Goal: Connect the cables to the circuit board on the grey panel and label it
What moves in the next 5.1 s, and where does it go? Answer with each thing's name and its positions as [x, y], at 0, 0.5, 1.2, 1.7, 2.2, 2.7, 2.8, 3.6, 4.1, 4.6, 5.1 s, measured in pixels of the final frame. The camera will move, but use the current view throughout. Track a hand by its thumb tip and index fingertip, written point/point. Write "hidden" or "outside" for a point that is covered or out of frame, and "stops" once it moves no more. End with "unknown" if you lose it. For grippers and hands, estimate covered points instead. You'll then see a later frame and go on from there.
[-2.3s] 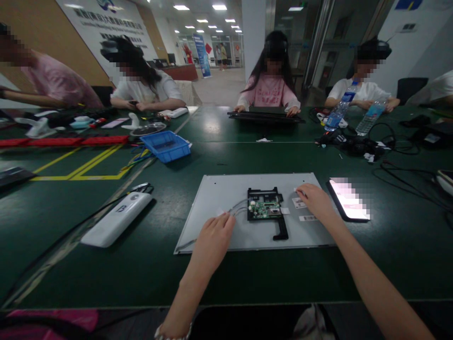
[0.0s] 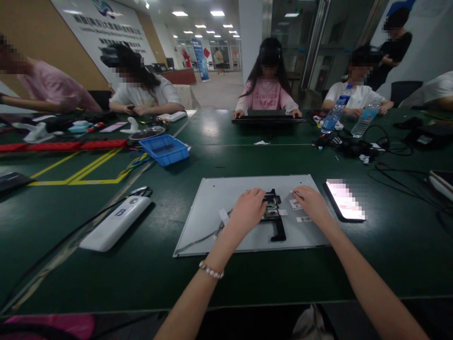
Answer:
small white tape piece: [292, 192] [286, 190] [265, 194] stops
left hand: [264, 203]/[266, 199] [278, 210]/[276, 203] stops
right hand: [297, 194]/[293, 194] [288, 191]/[284, 190] [267, 193]/[265, 195] [267, 191]/[265, 193] [266, 195]/[264, 194] [266, 195]/[264, 194] [266, 195]/[264, 194] [268, 192]/[266, 193] [284, 196]/[279, 194] [285, 213]/[281, 209] [285, 216]/[281, 210]

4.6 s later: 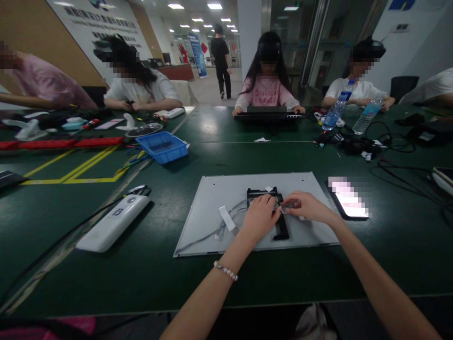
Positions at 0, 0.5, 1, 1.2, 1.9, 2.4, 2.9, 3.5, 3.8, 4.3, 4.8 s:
left hand: [279, 208]/[277, 202] [279, 209]/[277, 201] [279, 208]/[277, 202] [279, 208]/[277, 202] [271, 191]/[270, 191] [265, 187]/[267, 189] [267, 189]/[266, 192] [284, 215]/[286, 211] [283, 218]/[286, 212] [283, 221]/[286, 216] [283, 221]/[284, 217]

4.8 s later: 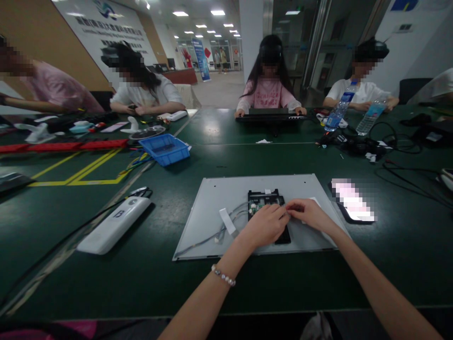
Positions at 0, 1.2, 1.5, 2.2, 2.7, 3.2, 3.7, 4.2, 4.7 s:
grey cable bundle: [222, 229] [222, 229] [222, 229] [222, 229] [222, 229] [222, 229] [232, 216] [223, 227] [223, 227]
small white tape piece: [268, 192] [263, 195] [272, 191] [272, 179] [269, 185] stops
small white tape piece: hidden [288, 213] [287, 212] [300, 205] [301, 203] [301, 204] [299, 205] [300, 203] hidden
left hand: [285, 224]/[286, 220] [264, 198]/[264, 196] [270, 193]/[269, 194] [268, 182]/[268, 184] [242, 204]/[243, 196] [223, 219]/[227, 219] [227, 215]/[227, 206] [267, 218]/[261, 186] [261, 225]/[259, 189]
right hand: [290, 213]/[285, 212] [290, 213]/[285, 211] [291, 212]/[285, 210] [305, 203]/[301, 202] [307, 202]/[302, 199] [308, 201]/[302, 199] [304, 208]/[300, 204] [308, 201]/[306, 199] [271, 190]/[269, 185]

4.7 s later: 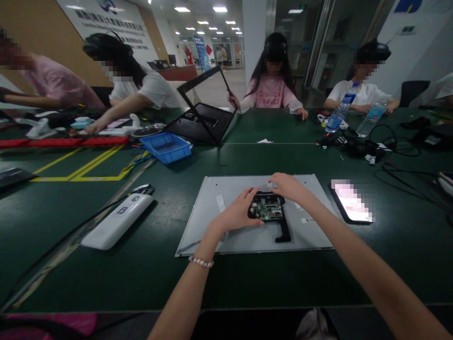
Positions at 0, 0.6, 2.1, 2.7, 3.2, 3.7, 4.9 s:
small white tape piece: [270, 184] [293, 183] [295, 188] [295, 188] [295, 188] [291, 190] hidden
left hand: [262, 223]/[261, 188] [262, 225]/[260, 188] [281, 218]/[291, 209] [281, 220]/[288, 215] [280, 221]/[288, 214] [281, 221]/[287, 215] [218, 199]/[219, 200]
right hand: [272, 189]/[270, 185] [295, 183]/[294, 186] [292, 210]/[289, 207] [298, 201]/[294, 195] [298, 189]/[294, 189] [294, 190]/[289, 190] [285, 202]/[276, 193]

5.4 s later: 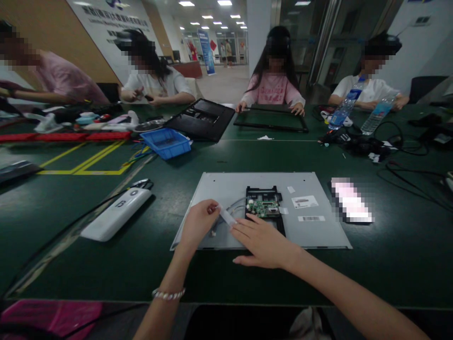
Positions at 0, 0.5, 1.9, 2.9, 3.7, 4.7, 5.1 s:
grey cable bundle: [223, 220] [231, 212] [230, 210] [213, 222] [213, 222] [213, 222] [221, 214]
long white tape strip: [226, 215] [227, 217] [223, 214] [220, 213] [220, 213] [213, 201] [210, 202]
small white tape piece: [284, 211] [284, 211] [284, 211] [284, 211] [284, 211] [294, 201] [295, 204]
left hand: [219, 209]/[220, 207] [226, 217]/[228, 212] [228, 212]/[227, 201] [277, 216]/[279, 205] [263, 208]/[266, 197] [219, 212]/[225, 209] [222, 212]/[225, 207]
right hand: [234, 263]/[229, 232] [233, 265]/[231, 233] [296, 195]/[291, 190] [295, 188]/[291, 187] [290, 203]/[284, 198] [305, 210]/[294, 205] [293, 195]/[289, 189]

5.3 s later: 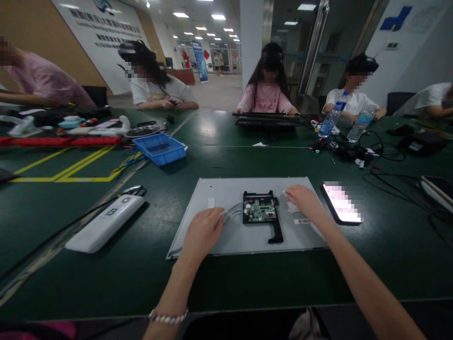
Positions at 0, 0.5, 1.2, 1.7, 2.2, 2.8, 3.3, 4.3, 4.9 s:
long white tape strip: [211, 205] [211, 205] [211, 205] [215, 200] [218, 197] [219, 195] [216, 199] [210, 208] [210, 208]
small white tape piece: [285, 193] [287, 193] [286, 195] [287, 195] [287, 195] [288, 196] [296, 189] hidden hidden
left hand: [222, 217]/[226, 213] [256, 201]/[256, 188] [257, 207]/[256, 190] [233, 192]/[229, 180] [215, 203]/[220, 193] [215, 199]/[220, 191] [211, 202]/[217, 199] [257, 223]/[250, 189] [257, 225]/[250, 189]
right hand: [289, 195]/[286, 195] [289, 197]/[285, 195] [291, 198]/[289, 197] [294, 207]/[290, 199] [305, 201]/[303, 198] [292, 199]/[287, 197] [300, 192]/[294, 192] [262, 191]/[259, 192] [259, 194]/[255, 195]

